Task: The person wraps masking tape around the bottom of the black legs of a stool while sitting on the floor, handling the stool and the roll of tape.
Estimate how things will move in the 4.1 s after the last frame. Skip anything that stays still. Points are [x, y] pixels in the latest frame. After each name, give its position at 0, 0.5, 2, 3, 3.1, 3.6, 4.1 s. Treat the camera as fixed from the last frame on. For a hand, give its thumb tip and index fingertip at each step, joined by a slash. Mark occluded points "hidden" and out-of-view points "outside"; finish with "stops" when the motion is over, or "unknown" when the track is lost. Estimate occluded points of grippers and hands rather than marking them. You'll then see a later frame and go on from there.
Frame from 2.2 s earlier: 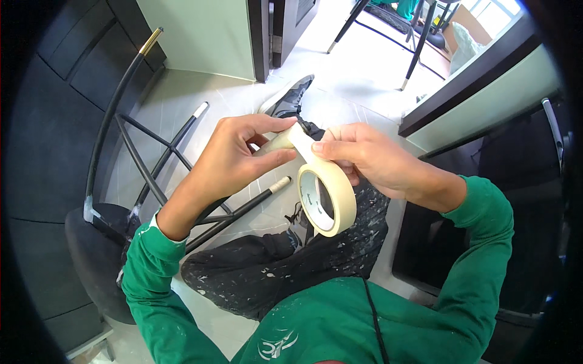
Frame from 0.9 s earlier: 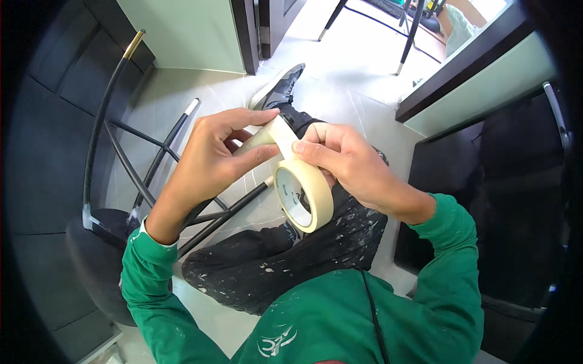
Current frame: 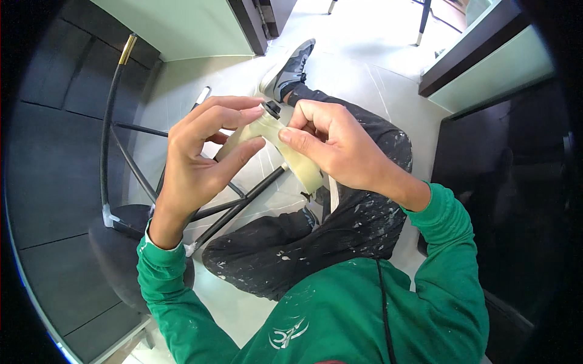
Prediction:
black stool with gold-tipped legs: [153, 198] [142, 190] [178, 175] [169, 176] [169, 182] [171, 201] [159, 210]
roll of cream masking tape: [302, 166] [292, 156] [267, 116] [264, 117] [272, 134] [302, 159] [307, 161]
left hand: [256, 144]/[259, 115] [255, 147]/[244, 116] [242, 140]/[200, 126] [243, 128]/[225, 125] [241, 122]/[223, 120] [261, 105]/[250, 110] [257, 135]/[237, 116]
right hand: [282, 136]/[297, 145] [272, 137]/[280, 138] [248, 140]/[255, 132] [253, 147]/[263, 130] [257, 166]/[265, 151] [296, 172]/[297, 167] [300, 168]/[301, 164]

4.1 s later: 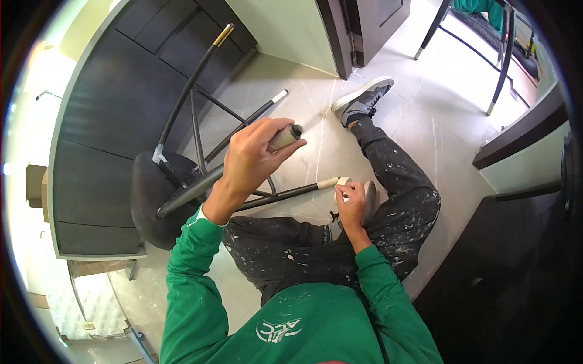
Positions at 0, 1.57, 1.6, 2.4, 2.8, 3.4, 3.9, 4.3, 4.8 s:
black stool with gold-tipped legs: [205, 168] [212, 186] [211, 187] [188, 191] [182, 204] [175, 226] [175, 226] [187, 205] [184, 218]
roll of cream masking tape: [344, 187] [418, 173] [425, 174] [445, 200] [419, 198] [404, 191] [403, 213] [407, 215] [409, 202]
left hand: [300, 143]/[290, 122] [274, 233]/[246, 210] [271, 229]/[245, 210] [233, 211]/[220, 220] [210, 254]/[202, 264] [187, 296]/[185, 283] [250, 175]/[218, 147] [278, 180]/[257, 181] [364, 250]/[343, 239]
right hand: [336, 191]/[338, 187] [422, 186]/[426, 176] [429, 186]/[434, 176] [454, 200]/[461, 189] [433, 196]/[438, 182] [415, 186]/[417, 174] [414, 208]/[416, 200] stops

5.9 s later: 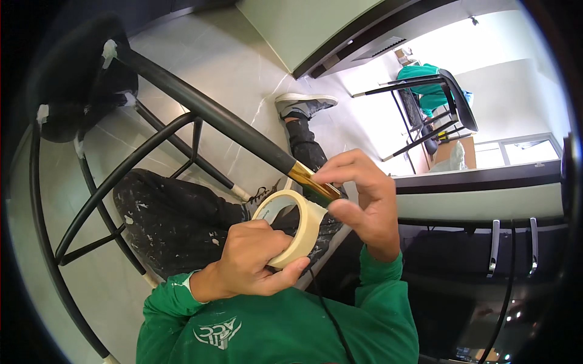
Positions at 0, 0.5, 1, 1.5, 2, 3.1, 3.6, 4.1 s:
roll of cream masking tape: [287, 228] [280, 222] [270, 209] [275, 229] [276, 224] [273, 222] [272, 218] [276, 210]
left hand: [302, 261]/[291, 253] [297, 253]/[286, 242] [279, 203]/[282, 194] [290, 198]/[295, 214] [287, 195]/[290, 211] [283, 194]/[288, 211] [285, 190]/[290, 207] [291, 185]/[297, 199]
right hand: [324, 205]/[324, 177] [308, 201]/[313, 194] [310, 163]/[315, 161] [318, 165]/[323, 164] [306, 161]/[314, 159] [304, 161]/[310, 161] [302, 162]/[308, 162] [307, 156]/[309, 161]

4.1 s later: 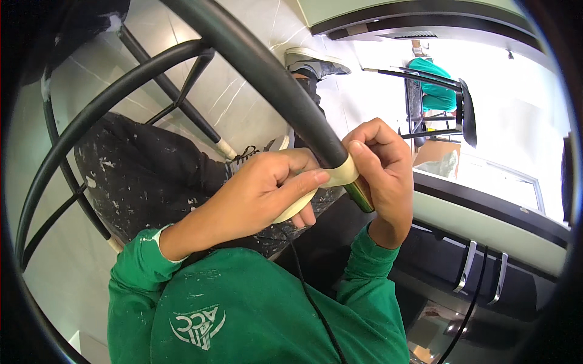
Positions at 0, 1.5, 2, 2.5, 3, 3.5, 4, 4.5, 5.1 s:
black stool with gold-tipped legs: [114, 96] [114, 96] [114, 96] [105, 77] [111, 74] [133, 59] [148, 66] [106, 87] [106, 87]
roll of cream masking tape: [295, 202] [310, 159] [349, 131] [359, 132] [350, 137] [384, 135] [408, 127] [414, 145] [425, 137]
left hand: [326, 177]/[322, 190] [304, 169]/[303, 138] [329, 231]/[332, 190] [341, 200]/[330, 168] [341, 211]/[324, 147] [329, 148]/[333, 130] [339, 159]/[357, 124] [289, 164]/[296, 132] [334, 200]/[354, 167]
right hand: [351, 144]/[350, 149] [359, 143]/[310, 131] [344, 108]/[349, 126] [357, 123]/[362, 134] [363, 131]/[368, 142] [370, 107]/[378, 122] [401, 102]/[413, 121] [426, 137]/[428, 145] [465, 120]/[454, 137]

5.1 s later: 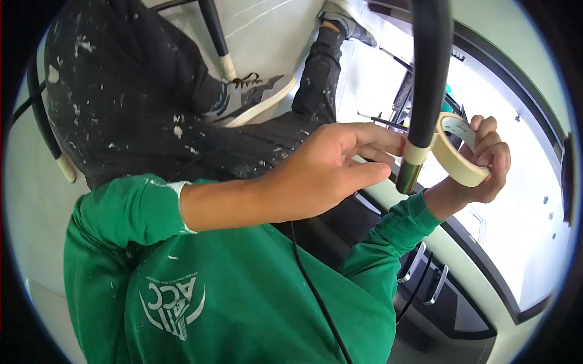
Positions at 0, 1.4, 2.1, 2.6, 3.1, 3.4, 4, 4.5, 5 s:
roll of cream masking tape: [460, 150] [367, 187] [322, 163] [352, 101] [445, 126] [476, 149] [492, 202] [388, 202] [341, 175]
left hand: [389, 172]/[407, 146] [402, 161]/[378, 166] [346, 128]/[340, 123] [375, 132]/[381, 83] [379, 128]/[364, 112] [369, 143]/[353, 135] [397, 119]/[419, 112] [404, 147]/[420, 132] [391, 155]/[367, 117]
right hand: [498, 159]/[482, 164] [302, 219]/[320, 212] [343, 150]/[356, 114] [354, 102]/[369, 91] [453, 125]/[464, 119] [484, 141]/[500, 143] [498, 190]/[521, 197] [336, 295]/[353, 287] [291, 248]/[305, 247]

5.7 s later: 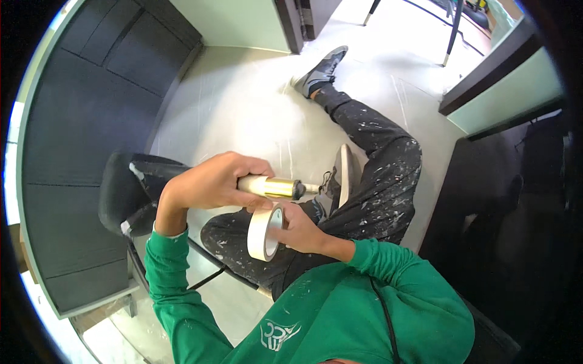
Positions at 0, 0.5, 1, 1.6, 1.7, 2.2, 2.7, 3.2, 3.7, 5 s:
black stool with gold-tipped legs: [164, 200] [168, 210] [167, 212] [168, 204] [166, 204] [164, 203] [166, 208] [165, 212] stops
roll of cream masking tape: [267, 233] [290, 130] [230, 156] [261, 250] [256, 243] [275, 220] [293, 155] [252, 147] [273, 228] [298, 78]
left hand: [268, 208]/[271, 188] [272, 201]/[259, 153] [270, 205]/[279, 171] [277, 183]/[279, 184] [277, 194]/[280, 185] [275, 209]/[281, 186] [275, 205]/[276, 127] [272, 201]/[287, 173] [282, 202]/[283, 189] [278, 196]/[283, 180]
right hand: [261, 232]/[255, 208] [291, 120]/[270, 107] [219, 145]/[188, 146] [257, 261]/[219, 267] [261, 260]/[232, 268] [270, 203]/[276, 176] [291, 139]/[282, 137] [234, 131]/[218, 124] [272, 265]/[259, 264] [296, 60]/[276, 39]

